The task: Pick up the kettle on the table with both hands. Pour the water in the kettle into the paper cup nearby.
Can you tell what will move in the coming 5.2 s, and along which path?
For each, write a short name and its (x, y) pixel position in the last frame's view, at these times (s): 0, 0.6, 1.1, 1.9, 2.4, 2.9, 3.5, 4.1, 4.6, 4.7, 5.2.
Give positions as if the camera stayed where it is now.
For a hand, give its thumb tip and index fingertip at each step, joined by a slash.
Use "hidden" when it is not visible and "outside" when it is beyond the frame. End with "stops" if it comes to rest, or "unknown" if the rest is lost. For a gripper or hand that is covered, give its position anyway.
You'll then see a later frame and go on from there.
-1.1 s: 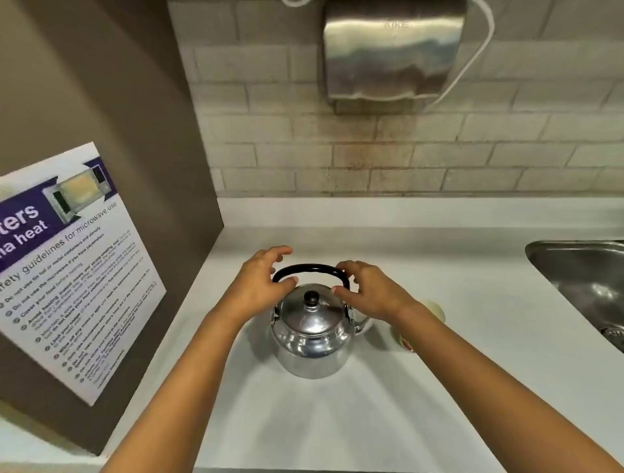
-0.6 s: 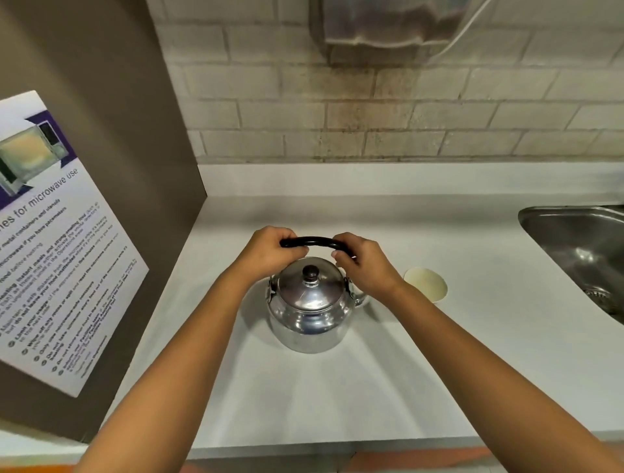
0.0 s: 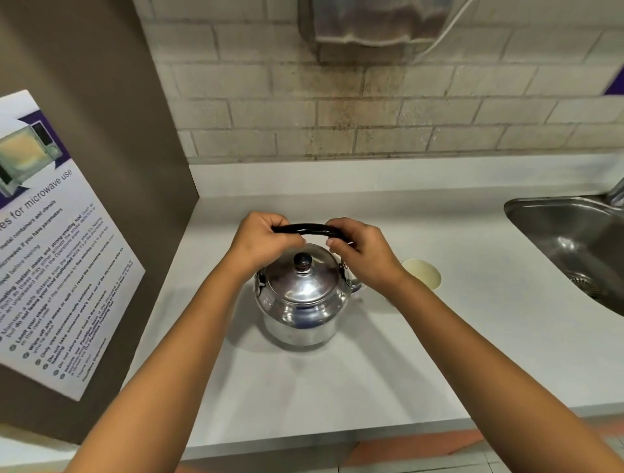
silver kettle with black handle: (303, 294) (315, 283) (335, 277) (354, 268) (357, 261) (360, 257) stops
left hand: (304, 242)/(296, 245) (316, 227)/(312, 229) (347, 224)/(342, 226) (388, 216)/(379, 217) (399, 213)/(388, 212) (406, 211)/(396, 209) stops
right hand: (328, 239)/(321, 226) (340, 293)/(359, 254) (351, 292)/(358, 269) (360, 287)/(362, 268) (362, 282)/(361, 269) (364, 280)/(360, 268) (360, 279)/(357, 268) stops

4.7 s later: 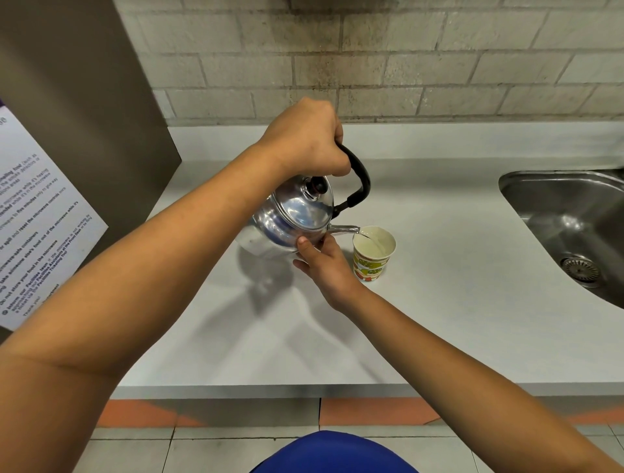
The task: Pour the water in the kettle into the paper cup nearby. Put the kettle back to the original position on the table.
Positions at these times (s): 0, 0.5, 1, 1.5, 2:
silver kettle with black handle: (293, 215) (294, 214) (295, 214) (278, 219) (269, 243)
left hand: (337, 166)/(329, 164) (339, 164)/(330, 163) (341, 165)/(332, 164) (303, 166)/(300, 165) (267, 200)/(266, 197)
right hand: (299, 239)/(302, 230) (298, 238)/(302, 229) (300, 239)/(303, 229) (293, 242)/(306, 227) (285, 265)/(299, 243)

